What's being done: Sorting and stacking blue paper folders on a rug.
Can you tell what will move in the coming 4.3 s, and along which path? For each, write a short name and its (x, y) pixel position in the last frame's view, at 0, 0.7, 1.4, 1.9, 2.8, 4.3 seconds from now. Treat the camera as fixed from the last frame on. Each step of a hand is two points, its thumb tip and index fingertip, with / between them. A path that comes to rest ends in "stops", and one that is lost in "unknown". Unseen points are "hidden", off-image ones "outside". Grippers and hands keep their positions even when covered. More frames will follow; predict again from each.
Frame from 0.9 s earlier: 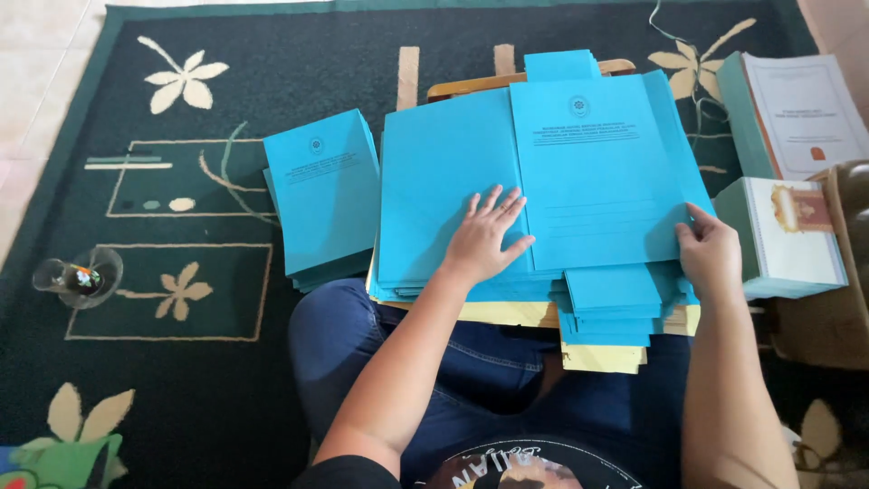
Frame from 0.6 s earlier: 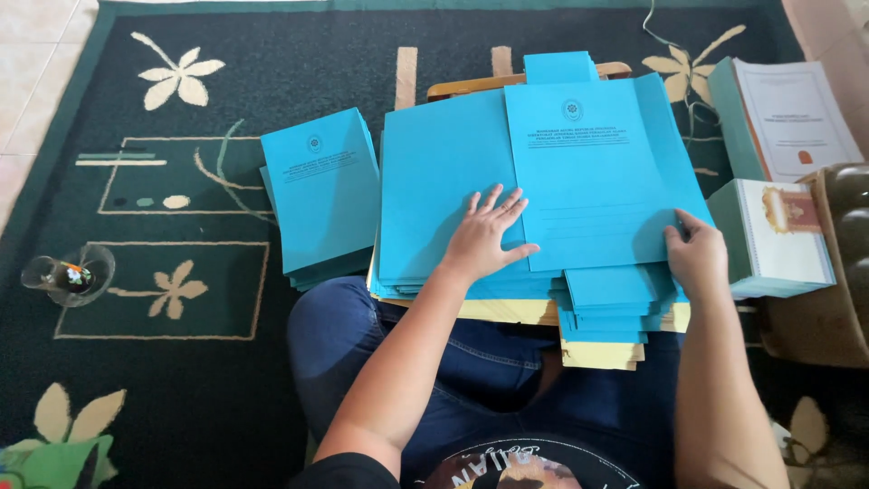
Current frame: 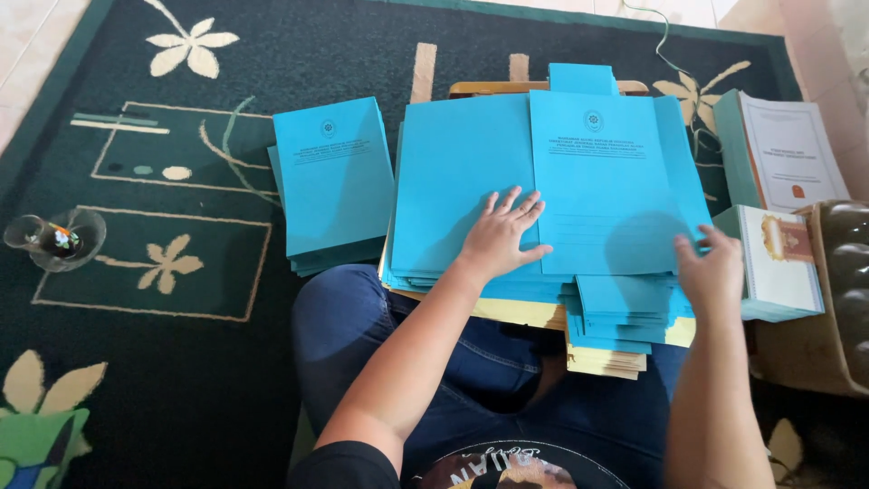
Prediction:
blue paper folder with flaps: (608, 185) (545, 180) (557, 190) (555, 189) (548, 187) (555, 191)
left hand: (551, 249)/(544, 202) (504, 184)/(507, 164) (520, 214)/(514, 182) (518, 211)/(512, 181) (529, 217)/(528, 184) (530, 218)/(522, 183)
right hand: (686, 235)/(702, 226) (521, 238)/(541, 210) (536, 235)/(559, 208) (639, 225)/(663, 209) (645, 218)/(670, 192) (619, 286)/(621, 276)

